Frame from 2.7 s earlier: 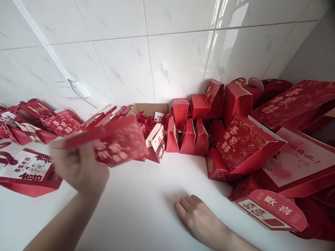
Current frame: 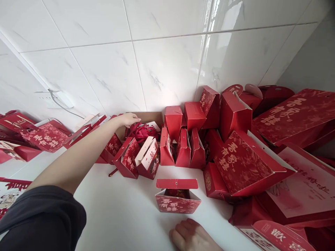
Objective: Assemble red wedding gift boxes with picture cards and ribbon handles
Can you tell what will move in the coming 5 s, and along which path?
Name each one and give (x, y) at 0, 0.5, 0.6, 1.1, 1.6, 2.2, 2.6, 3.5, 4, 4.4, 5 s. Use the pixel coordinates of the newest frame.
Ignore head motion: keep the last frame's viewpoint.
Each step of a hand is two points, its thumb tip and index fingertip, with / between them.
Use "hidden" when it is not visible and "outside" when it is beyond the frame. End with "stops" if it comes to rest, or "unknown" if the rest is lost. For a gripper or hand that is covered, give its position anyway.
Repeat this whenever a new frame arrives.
red floral gift box with gold characters: (177, 198) (177, 198) (177, 198) (177, 198) (177, 198) (177, 198) (177, 198) (182, 201) (174, 191) (172, 199) (180, 195)
red ribbon handle: hidden hidden (132, 126) (134, 125) (135, 194) (176, 210) (183, 214) outside stops
left hand: (143, 122)/(139, 123) (142, 125)/(135, 124) (142, 120)/(137, 121) (138, 111)/(138, 118) (137, 176)/(141, 177) (169, 192)/(170, 185) (178, 200)/(181, 188) (176, 193)/(167, 197) (163, 193)/(159, 200) (159, 200)/(151, 210) (164, 193)/(162, 203)
right hand: (174, 235)/(180, 241) (180, 239)/(180, 242) (182, 238)/(180, 243) (181, 243)/(180, 248) (177, 250)/outside outside (204, 243)/(200, 248) (205, 204)/(197, 196) (196, 204)/(190, 204) (194, 222)/(203, 229) (209, 223)/(208, 234)

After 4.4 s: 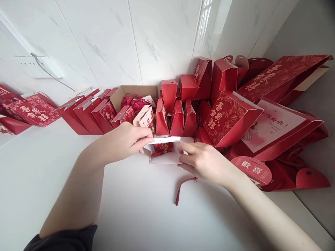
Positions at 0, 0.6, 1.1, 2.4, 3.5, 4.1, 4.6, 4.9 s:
red floral gift box with gold characters: (164, 150) (170, 145) (173, 145) (172, 144) (172, 147) (171, 156) (171, 156) (169, 163)
left hand: (152, 139)/(145, 150) (157, 135)/(155, 145) (173, 142)/(168, 132) (163, 141)/(166, 137) (163, 142)/(160, 134) (169, 145)/(167, 145) (163, 149)/(157, 151) (165, 149)/(165, 146)
right hand: (181, 161)/(188, 166) (192, 158)/(192, 166) (186, 139)/(189, 130) (178, 145)/(178, 140) (184, 142)/(187, 135) (181, 142)/(179, 144) (181, 143)/(181, 147) (177, 160)/(186, 162)

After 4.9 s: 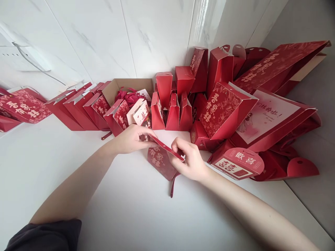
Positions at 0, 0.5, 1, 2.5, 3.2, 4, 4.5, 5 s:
red floral gift box with gold characters: (163, 158) (160, 164) (162, 147) (166, 149) (163, 147) (162, 147) (169, 155) (169, 154)
red ribbon handle: (174, 180) (174, 180) (174, 180) (174, 180) (174, 180) (169, 172) (173, 138) (177, 134)
left hand: (158, 144)/(159, 140) (148, 187)/(170, 160) (157, 142)/(157, 139) (161, 135)/(159, 138) (161, 131)/(161, 133) (161, 131)/(162, 132) (164, 138)/(171, 140) (162, 140)/(169, 140)
right hand: (171, 154)/(179, 155) (158, 163)/(163, 143) (168, 143)/(168, 137) (177, 135)/(176, 138) (186, 141)/(183, 142) (179, 159)/(174, 162) (192, 129)/(186, 131) (196, 124)/(191, 127)

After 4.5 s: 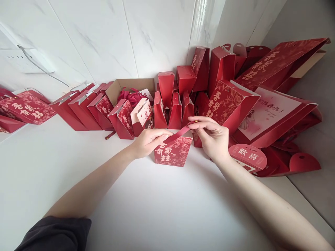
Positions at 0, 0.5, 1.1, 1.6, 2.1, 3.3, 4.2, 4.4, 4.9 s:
red floral gift box with gold characters: (173, 151) (173, 150) (169, 150) (166, 149) (167, 149) (171, 153) (172, 149) stops
red ribbon handle: (178, 134) (181, 131) (182, 127) (184, 131) (181, 130) (166, 142) (168, 146) (169, 146) (170, 154)
left hand: (168, 135)/(175, 137) (166, 137)/(173, 137) (167, 136)/(167, 137) (166, 136)/(166, 136) (168, 139)/(168, 135) (175, 144)/(176, 141) (169, 146)/(171, 144) (170, 146)/(169, 145) (173, 148)/(170, 146)
right hand: (195, 126)/(190, 128) (200, 121)/(194, 124) (202, 119)/(198, 116) (198, 119)/(201, 112) (200, 123)/(206, 115) (181, 141)/(185, 148) (176, 147)/(176, 146) stops

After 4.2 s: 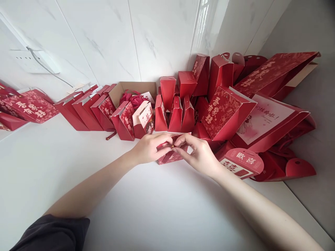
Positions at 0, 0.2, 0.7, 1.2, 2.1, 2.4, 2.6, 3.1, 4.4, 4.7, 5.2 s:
red ribbon handle: (169, 148) (169, 148) (171, 156) (173, 151) (172, 150) (172, 150) (173, 149) (173, 150) (166, 158) (165, 163) (168, 166)
left hand: (170, 148)/(171, 146) (170, 148)/(170, 147) (173, 150)/(171, 148) (168, 150)/(168, 151) (170, 148)/(169, 150) (171, 151)/(172, 150) (171, 152)/(172, 151) (172, 154)/(170, 152) (168, 156)/(167, 159) (170, 157)/(169, 160) (170, 159)/(170, 160)
right hand: (176, 149)/(177, 148) (177, 150)/(175, 149) (176, 149)/(175, 148) (178, 148)/(174, 149) (177, 149)/(177, 149) (178, 151)/(178, 150) (180, 151)/(174, 147) (177, 153)/(172, 150) (177, 157)/(179, 160) stops

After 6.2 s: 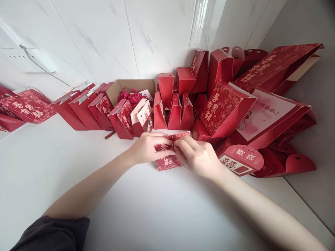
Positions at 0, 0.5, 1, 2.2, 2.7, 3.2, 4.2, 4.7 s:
red ribbon handle: (172, 148) (172, 150) (176, 161) (175, 151) (183, 164) (180, 157) (174, 143) (172, 148)
left hand: (173, 152)/(175, 146) (169, 146)/(173, 147) (169, 146)/(170, 149) (170, 145)/(174, 146) (170, 143)/(177, 143) (171, 144)/(177, 145) (173, 148)/(171, 148) (170, 147)/(168, 149)
right hand: (178, 146)/(179, 148) (177, 147)/(176, 147) (176, 147)/(176, 147) (177, 148)/(174, 146) (177, 146)/(174, 144) (178, 149)/(172, 149) (178, 145)/(175, 146) (176, 151)/(176, 150)

